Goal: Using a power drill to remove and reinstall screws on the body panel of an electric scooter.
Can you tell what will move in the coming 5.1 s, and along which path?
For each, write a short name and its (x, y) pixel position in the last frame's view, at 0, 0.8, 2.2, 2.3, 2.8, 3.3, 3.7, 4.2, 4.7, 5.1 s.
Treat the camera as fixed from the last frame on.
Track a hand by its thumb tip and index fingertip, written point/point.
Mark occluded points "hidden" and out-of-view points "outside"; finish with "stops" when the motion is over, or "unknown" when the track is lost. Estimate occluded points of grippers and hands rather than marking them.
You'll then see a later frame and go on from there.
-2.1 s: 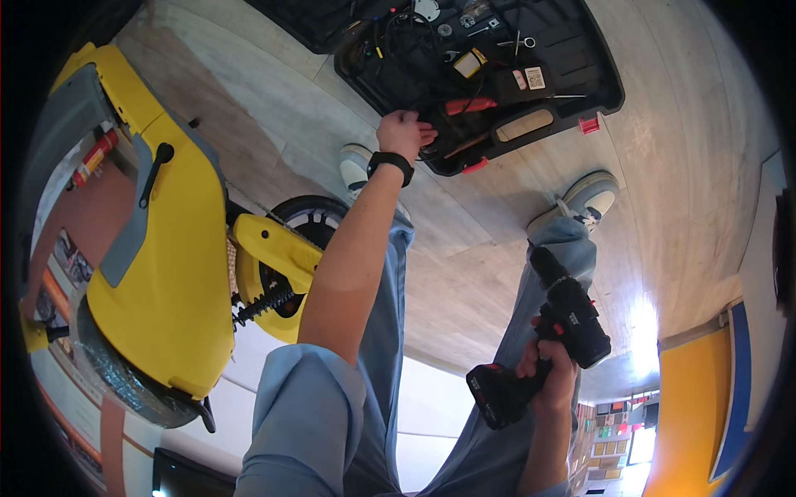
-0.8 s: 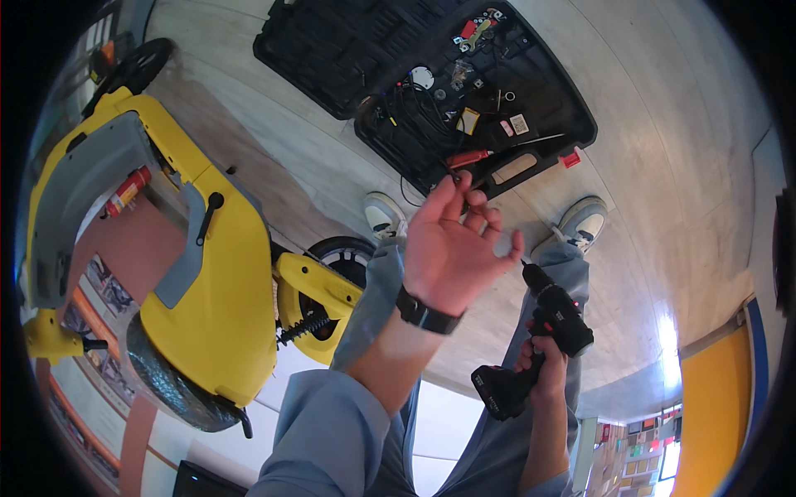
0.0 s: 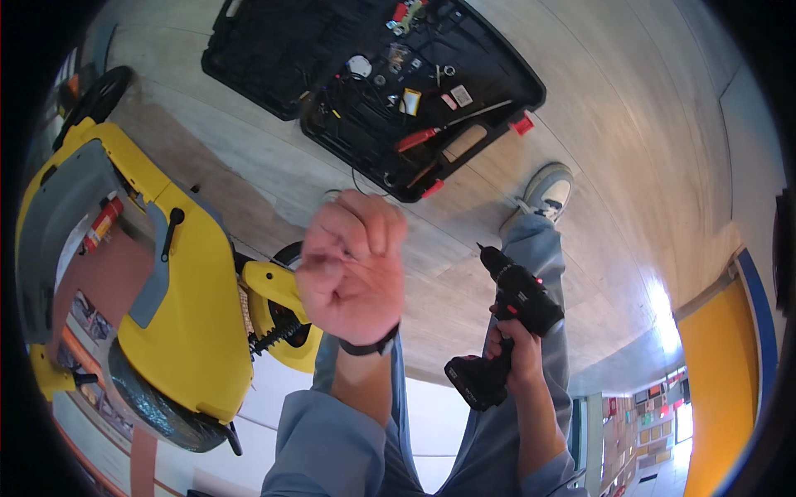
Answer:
black cordless drill: (526, 297) (562, 302) (576, 286) (577, 285) (560, 289) stops
black power adapter with cable: (454, 99) (451, 102) (420, 170) stops
long silver ring wrench: (440, 72) (440, 72) (440, 72) (440, 72) (440, 72) (440, 72) (397, 103) (382, 115) (386, 121) (406, 102)
small yellow-edged battery pack: (410, 102) hidden (436, 112) (432, 113) (426, 126) stops
left hand: (338, 256)/(362, 253) (456, 125)/(437, 95) (431, 125)/(424, 99) (429, 127)/(420, 103) (421, 96)/(413, 89) (405, 100)/(400, 85) (383, 125)/(378, 118) (370, 138)/(364, 135) (375, 143)/(367, 142) (388, 101)/(390, 92)
right hand: (503, 324)/(497, 310) (540, 332)/(530, 311) (551, 317)/(539, 300) (550, 316)/(539, 298) (537, 322)/(526, 304) (541, 320)/(527, 304) (536, 321)/(523, 304) stops

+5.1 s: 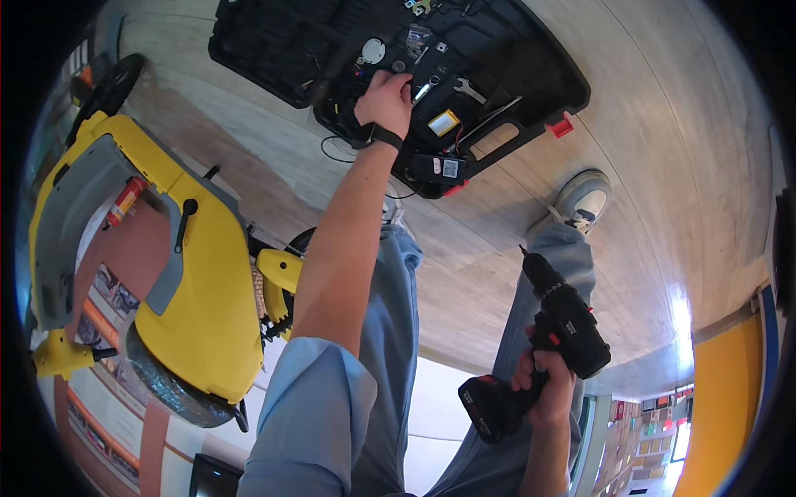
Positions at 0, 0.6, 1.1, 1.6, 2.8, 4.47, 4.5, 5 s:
black cordless drill: (568, 326) (580, 330) (559, 324) (546, 320) hidden (199, 460) (196, 459) (159, 396)
left hand: (407, 87)/(408, 76) (417, 85)/(413, 81) (428, 105)/(417, 93) (431, 125)/(417, 90) outside (214, 399)/(210, 397) (211, 398)/(207, 395) (173, 350)/(171, 348)
right hand: (541, 354)/(530, 332) (550, 358)/(538, 334) (529, 351)/(520, 331) (513, 349)/(510, 329) unknown

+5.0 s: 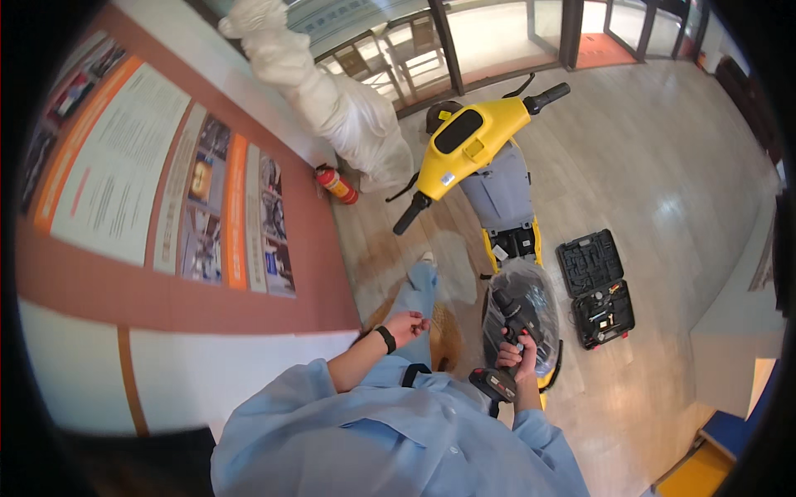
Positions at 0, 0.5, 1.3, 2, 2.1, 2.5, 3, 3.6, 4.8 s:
black cordless drill: (515, 316) (459, 284) (473, 259) (484, 235) (486, 235) (484, 234) (496, 245) (493, 248) (497, 255)
left hand: (419, 320)/(421, 316) (404, 261)/(405, 269) (451, 234)/(451, 237) (447, 190)/(446, 191) (450, 184)/(449, 185) (451, 176)/(453, 177) (460, 201)/(459, 201) (474, 217)/(474, 216) (464, 221)/(465, 220)
right hand: (522, 338)/(507, 331) (456, 285)/(447, 287) (468, 271)/(460, 265) (471, 242)/(466, 237) (475, 241)/(469, 236) (472, 239)/(467, 235) (484, 247)/(481, 246) (481, 249)/(477, 248) (505, 242)/(501, 239)

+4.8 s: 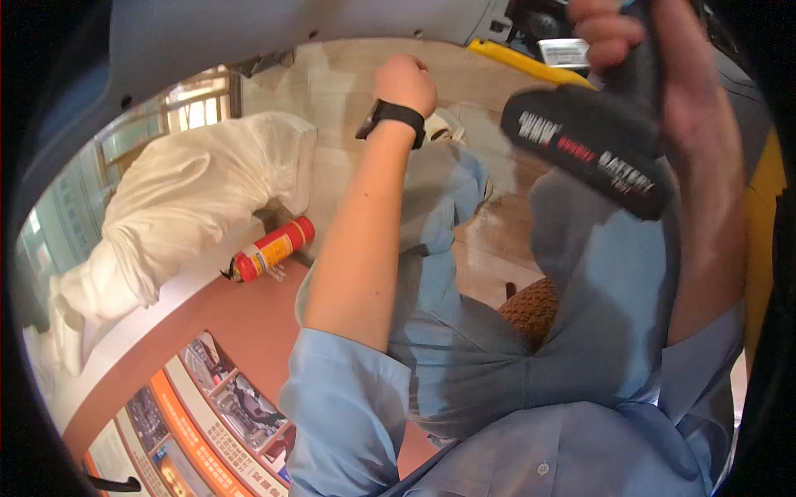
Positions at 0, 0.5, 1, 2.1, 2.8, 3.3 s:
black cordless drill: (622, 56) (547, 42) (550, 93) (525, 99) (536, 136) (531, 137)
small black screw: hidden hidden (461, 75) (422, 55) (423, 54) (436, 46)
left hand: (413, 75)/(414, 71) (439, 62)/(441, 63) (460, 74)/(472, 74) (414, 49)/(434, 40) (411, 56)/(429, 47) (426, 53)/(449, 45)
right hand: outside (547, 65)/(519, 64) (508, 88)/(495, 90) (469, 73)/(452, 88) (563, 129)/(534, 124) (549, 162)/(532, 129)

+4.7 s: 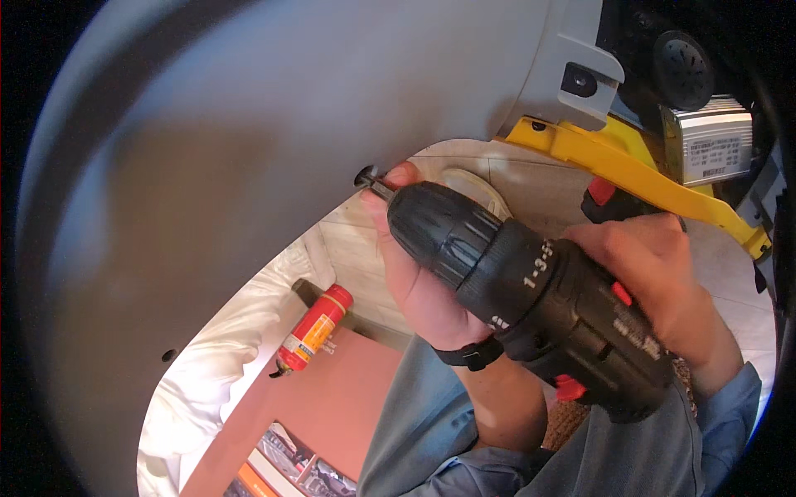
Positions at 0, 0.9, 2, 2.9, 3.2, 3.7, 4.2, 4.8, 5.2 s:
black cordless drill: (553, 311) (567, 303) (559, 265) (692, 289) (720, 341) (714, 369) (727, 339) hidden hidden
small black screw: (367, 179) (376, 175) hidden (369, 132) (369, 132) hidden hidden hidden hidden
left hand: (337, 221)/(379, 186) (384, 324)/(444, 196) (358, 277)/(438, 175) (580, 137)/(589, 163) (558, 204)/(549, 180) outside outside outside outside
right hand: (565, 307)/(562, 247) (569, 304)/(577, 266) (558, 287)/(561, 253) (670, 333)/(682, 312) (695, 376)/(714, 357) (700, 395)/(716, 375) (719, 362)/(732, 348) unknown

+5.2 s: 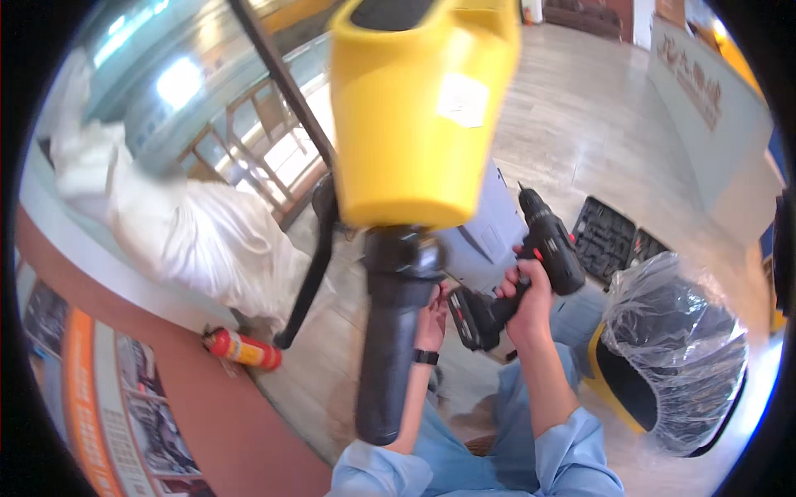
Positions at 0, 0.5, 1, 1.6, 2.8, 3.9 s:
black cordless drill: (552, 246) (515, 267) (525, 250) (560, 248) (531, 269) (531, 266)
small black screw: hidden hidden hidden (461, 208) (448, 225) (450, 216)
left hand: (435, 291)/(429, 288) (420, 295)/(421, 293) (443, 264)/(444, 258) (460, 216)/(460, 196) (448, 231)/(429, 203) (447, 222)/(440, 210)
right hand: (520, 267)/(515, 254) (493, 281)/(492, 278) (510, 276)/(499, 260) (564, 287)/(529, 269) (540, 308)/(503, 298) (534, 308)/(500, 294)

